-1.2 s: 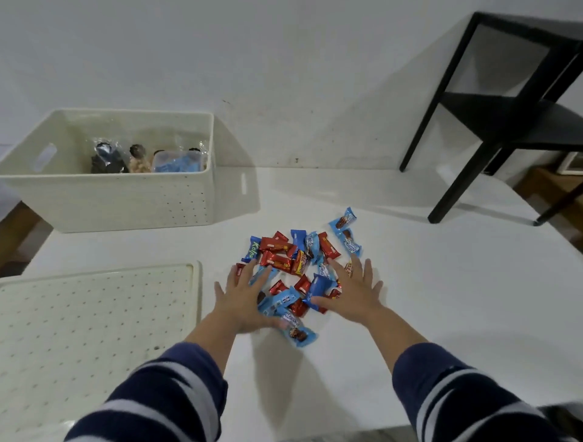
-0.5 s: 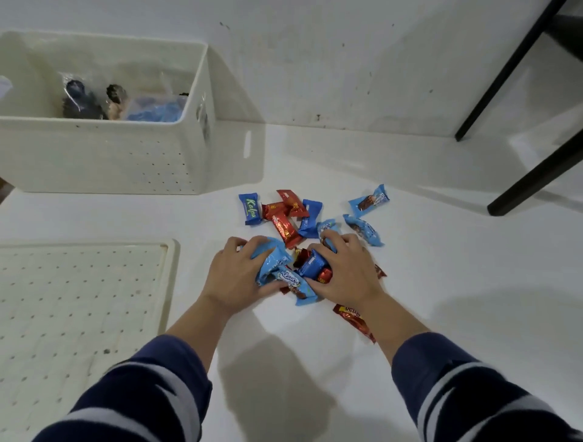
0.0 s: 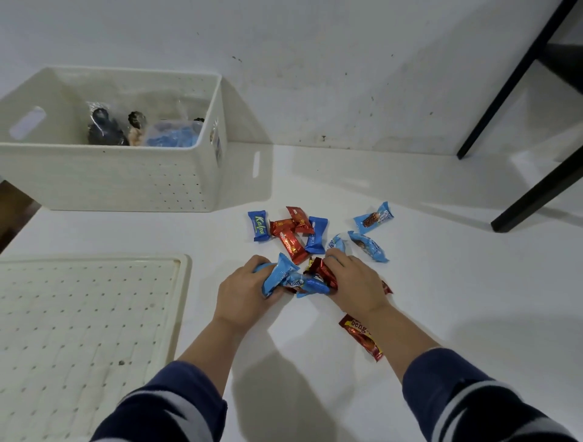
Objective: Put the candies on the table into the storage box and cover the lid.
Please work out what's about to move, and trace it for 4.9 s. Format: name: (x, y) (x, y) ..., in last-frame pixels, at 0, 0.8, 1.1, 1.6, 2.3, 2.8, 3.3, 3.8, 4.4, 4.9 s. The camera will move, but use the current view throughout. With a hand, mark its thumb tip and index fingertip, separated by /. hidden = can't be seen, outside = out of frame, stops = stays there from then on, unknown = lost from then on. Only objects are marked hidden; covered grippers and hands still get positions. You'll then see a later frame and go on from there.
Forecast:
bunch of mostly light-blue candies: (281, 276) (237, 215) (118, 122) outside (25, 143) hidden hidden hidden hidden hidden
bunch of red, blue and yellow candies: (321, 273) (321, 195) (205, 91) outside (72, 146) hidden hidden hidden hidden hidden
bunch of red and dark-blue candies: (290, 231) (290, 231) (290, 231) (290, 231) (290, 231) (290, 231) (290, 231) (290, 231) (315, 228) (322, 232)
small bunch of light-blue and red candies: (371, 233) (371, 233) (371, 233) (371, 233) (371, 233) (371, 233) (371, 233) (371, 233) (369, 223) (358, 240)
left hand: (281, 294)/(277, 274) (238, 224)/(235, 223) (121, 136)/(118, 129) outside (48, 124)/(58, 94) (105, 107)/(123, 92) (286, 226)/(290, 214) (307, 263)/(292, 218) (324, 236)/(315, 208) (324, 238)/(326, 221)
right hand: (321, 290)/(322, 261) (313, 214)/(317, 206) (202, 122)/(194, 99) (9, 71)/outside (49, 122)/(77, 87) (115, 107)/(131, 91) (324, 244)/(332, 223) (331, 302)/(362, 264) (336, 245)/(349, 219) (346, 243)/(352, 228)

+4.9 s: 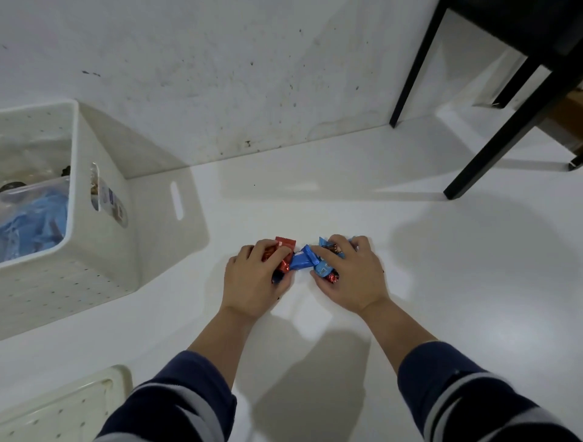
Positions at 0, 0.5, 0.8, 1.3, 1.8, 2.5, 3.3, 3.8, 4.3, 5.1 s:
bunch of red and dark-blue candies: (283, 258) (274, 270) (259, 280) outside outside outside hidden hidden hidden hidden
small bunch of light-blue and red candies: (327, 260) (337, 277) (337, 281) (40, 363) outside outside hidden hidden hidden hidden
cream perforated box lid: (64, 415) (64, 415) (64, 415) (64, 415) (64, 415) (64, 415) (64, 415) (155, 377) (104, 308) (107, 194)
left hand: (290, 272)/(286, 251) (275, 282)/(277, 258) (264, 300)/(259, 271) outside unknown
right hand: (316, 269)/(316, 248) (327, 279)/(330, 269) (319, 279)/(322, 268) (7, 342)/(47, 279) outside outside outside outside outside outside/(38, 128)

